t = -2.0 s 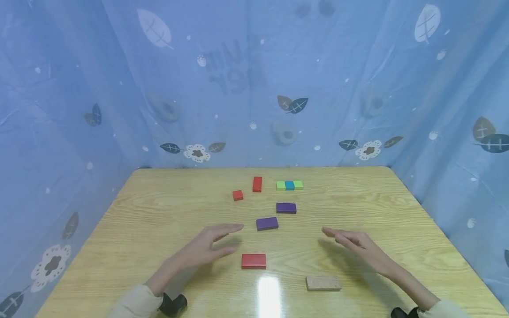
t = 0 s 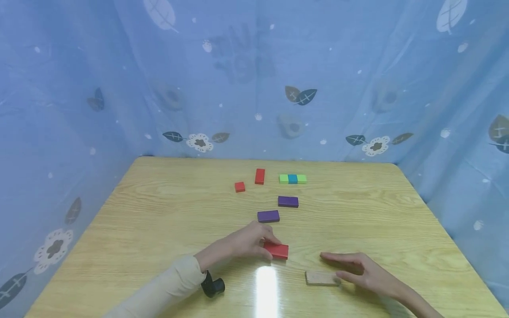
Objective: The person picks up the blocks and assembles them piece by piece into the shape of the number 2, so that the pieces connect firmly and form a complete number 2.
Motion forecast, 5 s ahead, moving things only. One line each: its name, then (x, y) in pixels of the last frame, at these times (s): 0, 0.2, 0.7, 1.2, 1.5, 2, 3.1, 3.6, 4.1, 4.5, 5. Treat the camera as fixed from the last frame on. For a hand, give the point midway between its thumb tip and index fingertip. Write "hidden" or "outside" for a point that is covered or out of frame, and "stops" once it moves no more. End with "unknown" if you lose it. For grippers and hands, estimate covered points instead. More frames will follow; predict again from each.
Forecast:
natural wood block: (323, 278) (323, 278) (323, 278) (321, 278) (317, 271) (312, 255) (297, 252) (296, 252) (295, 255) stops
right hand: (332, 265) (331, 266) (330, 268) (313, 279) (313, 273) (307, 256) (293, 254) (291, 254) (284, 259) stops

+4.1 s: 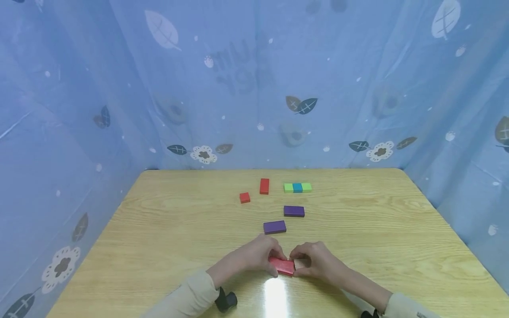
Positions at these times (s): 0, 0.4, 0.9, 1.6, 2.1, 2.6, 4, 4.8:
purple rectangular block: (274, 227) (274, 227) (274, 227) (274, 227) (274, 232) (276, 231) (277, 239) (282, 247)
left hand: (284, 270) (283, 271) (283, 272) (271, 225) (274, 230) (277, 231) (276, 240) (282, 247)

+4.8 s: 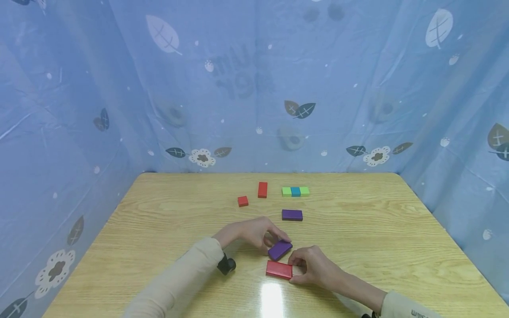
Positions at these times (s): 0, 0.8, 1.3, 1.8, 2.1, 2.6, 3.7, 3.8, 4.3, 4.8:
left hand: (280, 250) (280, 252) (278, 260) stops
right hand: (291, 277) (291, 278) (290, 277) (291, 277) (291, 276) (290, 277) (289, 277) (290, 274) (305, 209) (298, 204)

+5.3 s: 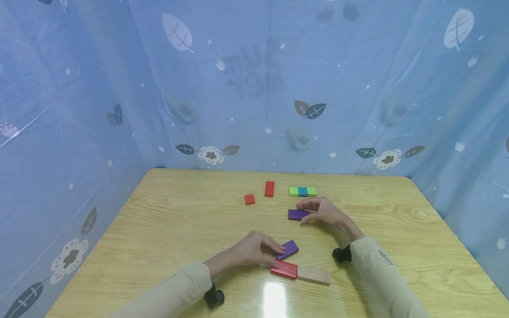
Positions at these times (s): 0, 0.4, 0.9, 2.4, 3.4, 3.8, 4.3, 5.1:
purple rectangular block: (298, 215) (299, 215) (299, 208) (308, 234) (299, 235) stops
right hand: (301, 215) (301, 214) (301, 209) (310, 233) (301, 235) (303, 236) (304, 237) (320, 176)

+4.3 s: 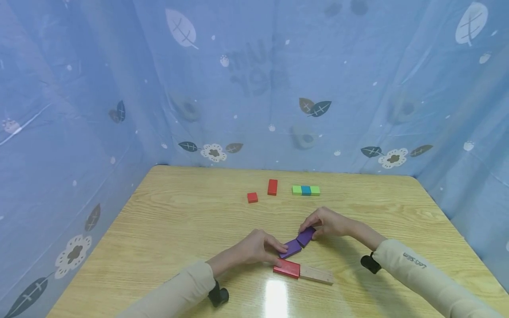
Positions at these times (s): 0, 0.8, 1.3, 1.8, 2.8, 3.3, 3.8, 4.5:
lime green square block: (315, 190) (315, 190) (315, 190) (315, 190) (330, 178) (330, 176) (321, 186) (313, 210)
right hand: (307, 237) (324, 175) (329, 178) (321, 187) (333, 178) (332, 176) (322, 186) (315, 213)

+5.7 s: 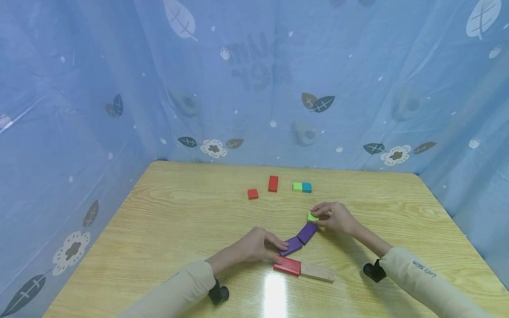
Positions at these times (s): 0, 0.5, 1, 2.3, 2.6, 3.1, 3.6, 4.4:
blue square block: (307, 187) (307, 187) (307, 187) (307, 187) (307, 187) (310, 184) (318, 178) (319, 186)
right hand: (316, 221) (317, 221) (324, 179) (313, 186) (310, 188) (314, 184) (321, 178) (322, 188)

